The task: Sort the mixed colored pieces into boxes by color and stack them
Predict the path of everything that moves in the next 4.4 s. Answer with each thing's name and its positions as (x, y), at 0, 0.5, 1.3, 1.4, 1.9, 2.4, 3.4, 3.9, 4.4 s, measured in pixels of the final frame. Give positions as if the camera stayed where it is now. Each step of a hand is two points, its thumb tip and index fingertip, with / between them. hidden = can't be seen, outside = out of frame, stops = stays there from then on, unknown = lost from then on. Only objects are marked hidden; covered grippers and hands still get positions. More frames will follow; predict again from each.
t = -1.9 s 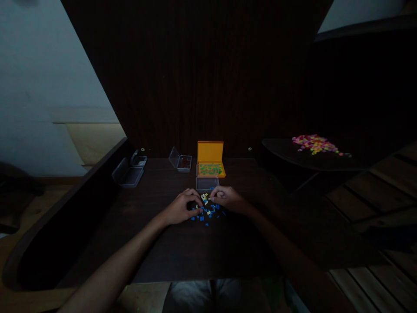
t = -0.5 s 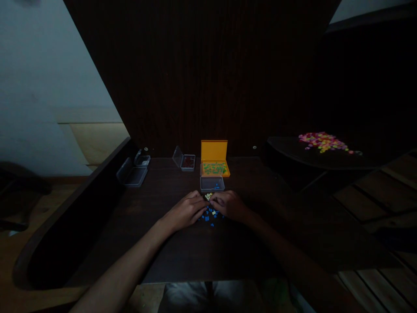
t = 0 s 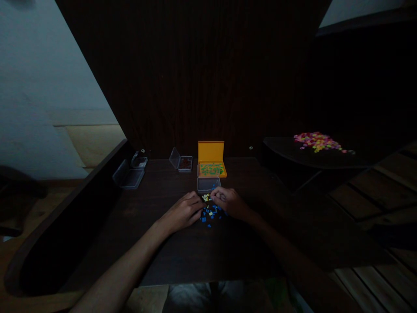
left hand: (203, 211)/(207, 210) (204, 204)/(208, 202) (201, 184)/(208, 180) (199, 185)/(206, 180) (208, 203)/(214, 203) (216, 209)/(218, 208) (217, 211)/(218, 212) (212, 211)/(218, 212) (216, 219)/(219, 215)
right hand: (213, 197)/(213, 200) (213, 199)/(212, 202) (217, 189)/(216, 188) (218, 187)/(217, 187) (219, 197)/(215, 197) (219, 211)/(216, 206) (221, 210)/(220, 209) (221, 207)/(221, 209) (228, 221)/(219, 209)

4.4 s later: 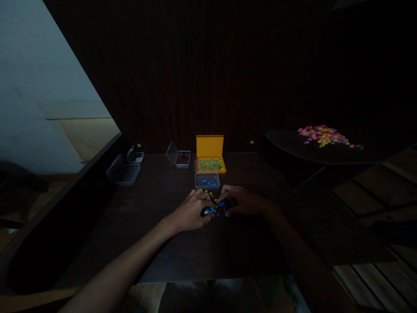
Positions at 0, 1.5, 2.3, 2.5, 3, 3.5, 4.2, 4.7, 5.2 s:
small blue pieces: (223, 207) (225, 209) (223, 202) (223, 195) (217, 176) (213, 178) (214, 180) hidden hidden
small blue pieces: (209, 211) (210, 210) (209, 210) (209, 211) (208, 212) (209, 211) (211, 205) (202, 185) (204, 185)
left hand: (213, 216)/(217, 211) (214, 211)/(214, 213) (213, 213)/(214, 214) (213, 213)/(214, 214) (214, 213)/(215, 215) (214, 213)/(215, 216) (213, 206)/(213, 208) (207, 188)/(203, 184) (207, 189)/(202, 184)
right hand: (225, 218)/(217, 205) (225, 212)/(222, 210) (222, 203)/(221, 203) (222, 198)/(221, 197) (216, 175)/(215, 174) (213, 177)/(210, 175) (215, 177)/(210, 176) (209, 192)/(204, 187) (208, 188)/(208, 188)

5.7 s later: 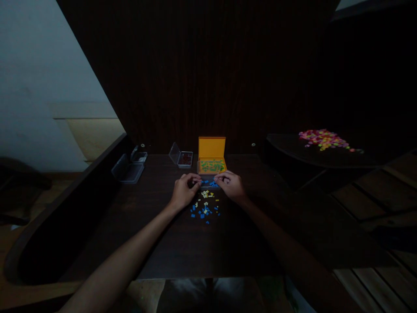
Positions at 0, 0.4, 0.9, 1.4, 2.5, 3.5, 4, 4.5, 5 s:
left hand: (200, 183)/(200, 180) (198, 182)/(203, 181) (204, 191)/(208, 182) (204, 193)/(208, 183) (202, 211)/(210, 210) (205, 215)/(211, 214) (204, 217)/(210, 212) (209, 214)/(211, 216) (208, 212)/(210, 215)
right hand: (215, 179)/(214, 180) (216, 183)/(212, 184) (218, 191)/(215, 185) (218, 195)/(216, 188) (221, 217)/(221, 215) (220, 220)/(218, 221) stops

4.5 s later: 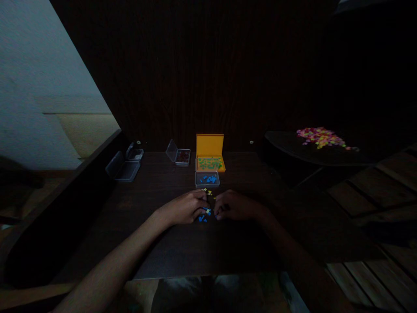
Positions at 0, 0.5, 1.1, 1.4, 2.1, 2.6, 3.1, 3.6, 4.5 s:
small blue pieces: (217, 213) (218, 213) (218, 193) (215, 178) (217, 178) hidden hidden hidden hidden
small blue pieces: (204, 210) (205, 208) (206, 209) (206, 208) (206, 209) (204, 207) (199, 196) (195, 173) (200, 174)
left hand: (206, 212)/(209, 214) (206, 210)/(207, 212) (205, 208)/(207, 211) (205, 207)/(207, 210) (208, 210)/(204, 214) (208, 211)/(204, 215) (204, 197)/(206, 199) (196, 172)/(196, 171) (200, 172)/(200, 172)
right hand: (217, 220)/(215, 219) (218, 219)/(217, 220) (217, 193)/(217, 195) (215, 179)/(214, 181) (219, 177)/(214, 178) (210, 216)/(212, 210) (211, 213)/(211, 211) (211, 213)/(210, 210) (211, 196)/(212, 196)

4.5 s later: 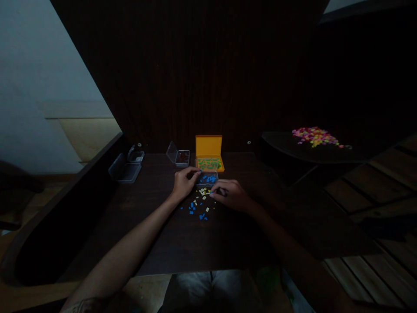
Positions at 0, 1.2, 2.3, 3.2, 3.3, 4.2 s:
left hand: (200, 172)/(200, 172) (188, 181)/(195, 180) (200, 208)/(205, 210) (188, 212)/(200, 207) (189, 212)/(201, 208) (192, 216)/(201, 208)
right hand: (211, 194)/(212, 195) (214, 174)/(211, 175) (203, 221)/(201, 219) (208, 217)/(206, 216) stops

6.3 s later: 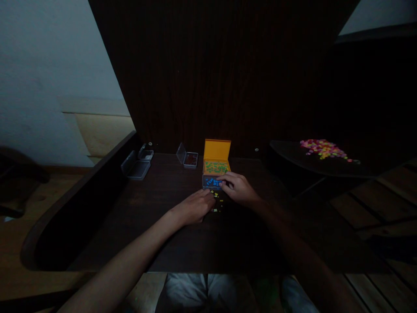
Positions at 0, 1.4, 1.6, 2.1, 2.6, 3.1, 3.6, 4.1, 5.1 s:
small blue pieces: hidden (198, 203) (198, 204) (199, 204) (199, 205) (199, 205) (197, 204) (202, 195) (210, 178)
left hand: (211, 209)/(211, 211) (197, 204)/(199, 200) (192, 215)/(194, 206) (198, 204)/(201, 204) (200, 211)/(201, 204) (199, 205)/(202, 205) (195, 203)/(197, 205) (190, 204)/(196, 206) (208, 184)/(214, 181)
right hand: (221, 183)/(216, 182) (208, 212)/(207, 213) (208, 212)/(207, 212) (210, 209)/(209, 210) (218, 179)/(216, 180) (222, 178)/(220, 179) (230, 182)/(228, 183) (229, 185)/(228, 186) (220, 191)/(218, 184)

